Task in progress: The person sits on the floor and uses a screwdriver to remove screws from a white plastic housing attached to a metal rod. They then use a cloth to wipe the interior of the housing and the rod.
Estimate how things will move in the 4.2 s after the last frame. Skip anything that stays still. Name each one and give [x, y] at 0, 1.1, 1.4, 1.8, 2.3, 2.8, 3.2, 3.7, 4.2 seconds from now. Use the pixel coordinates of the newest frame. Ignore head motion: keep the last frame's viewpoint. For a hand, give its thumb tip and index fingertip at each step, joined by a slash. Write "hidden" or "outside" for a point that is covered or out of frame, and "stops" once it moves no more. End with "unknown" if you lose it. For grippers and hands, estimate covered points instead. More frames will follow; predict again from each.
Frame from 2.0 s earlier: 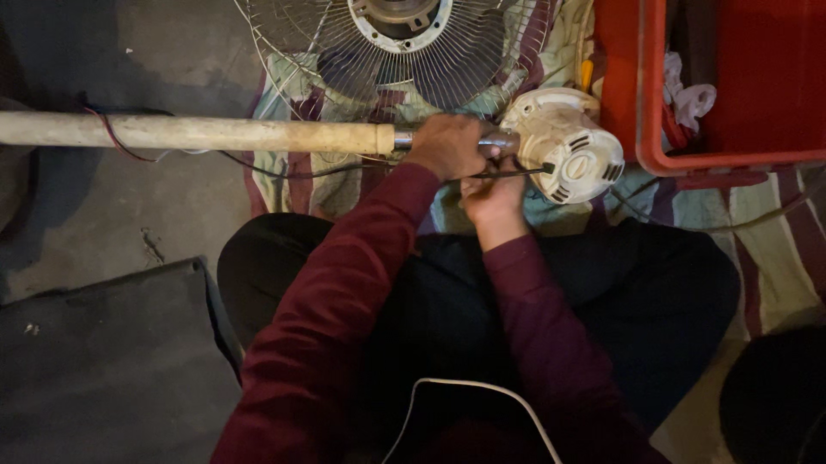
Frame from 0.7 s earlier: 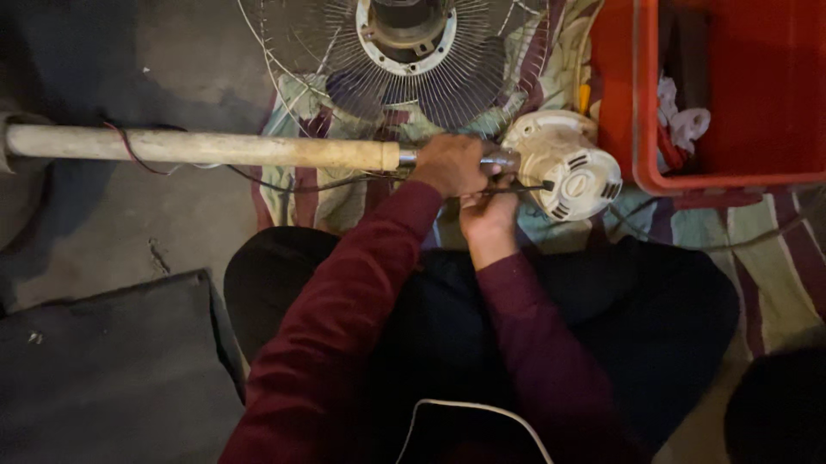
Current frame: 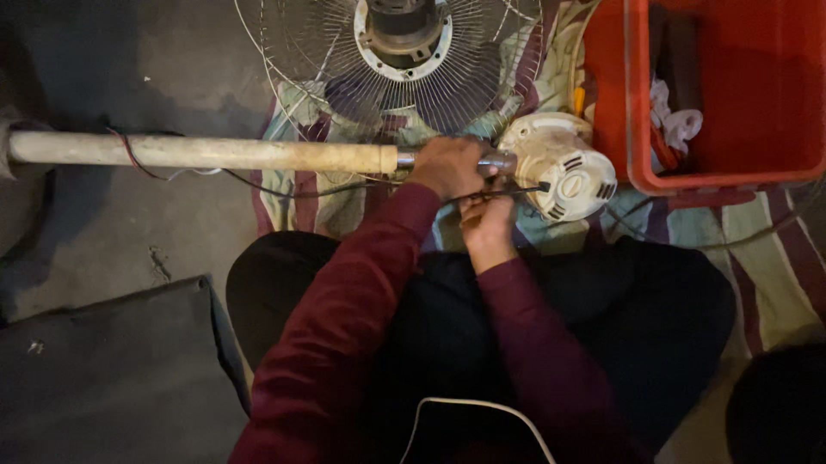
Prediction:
left hand: [492, 172]/[487, 157] [493, 173]/[490, 153] [496, 178]/[494, 142] [498, 165]/[490, 147] [499, 156]/[493, 135] [494, 147]/[488, 120] [492, 151]/[490, 120] [492, 153]/[492, 116] [490, 158]/[490, 122]
right hand: [504, 173]/[491, 172] [509, 162]/[501, 155] [512, 160]/[503, 164] [513, 155]/[500, 150] [510, 164]/[500, 164] [472, 211]/[473, 198] [472, 211]/[472, 203] [467, 214]/[469, 202] [474, 222]/[468, 215]

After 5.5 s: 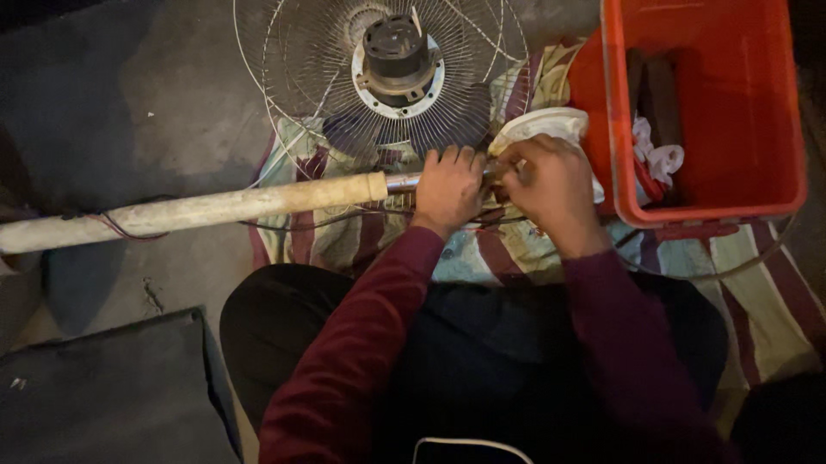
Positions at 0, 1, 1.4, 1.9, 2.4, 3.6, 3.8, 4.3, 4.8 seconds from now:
right hand: [509, 169]/[505, 158] [459, 255]/[463, 250] [474, 238]/[474, 228] [510, 163]/[513, 154] [502, 166]/[506, 162] [511, 168]/[498, 151] [502, 166]/[503, 156] [490, 264]/[488, 252] [485, 258]/[494, 255]

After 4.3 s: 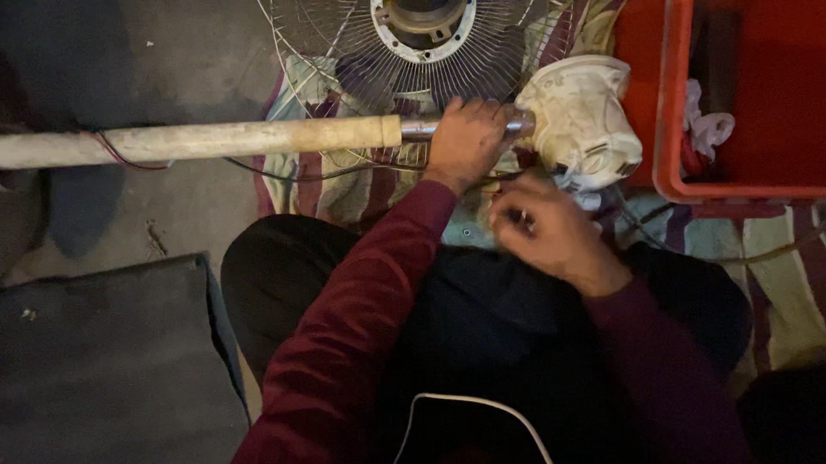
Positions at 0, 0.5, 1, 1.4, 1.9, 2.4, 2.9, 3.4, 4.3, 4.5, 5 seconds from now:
fan stand pole with white plastic housing: [368, 131] [371, 132] [369, 140] [369, 138] [368, 139] [367, 142] [367, 142] [368, 146] stops
right hand: [504, 229]/[502, 217] [497, 223]/[507, 221] [464, 222]/[468, 216] [480, 220]/[485, 215] [473, 237]/[475, 235] [526, 132]/[531, 118] [520, 124]/[523, 114] [526, 127]/[524, 120] [522, 136]/[524, 121] [517, 143]/[523, 124] [517, 141]/[524, 123]

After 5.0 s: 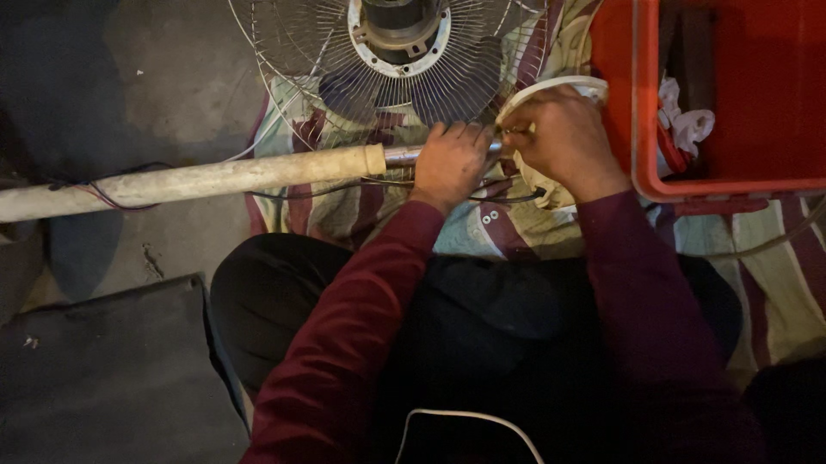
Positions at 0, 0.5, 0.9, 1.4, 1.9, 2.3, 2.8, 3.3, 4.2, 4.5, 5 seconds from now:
right hand: [502, 146]/[508, 128] [506, 142]/[505, 126] [506, 140]/[507, 126] [510, 139]/[508, 126] [509, 137]/[505, 127] [507, 138]/[511, 120] [509, 138]/[511, 125] [508, 138]/[507, 126] [521, 136]/[512, 127] [536, 127]/[517, 113] [528, 133]/[522, 135]

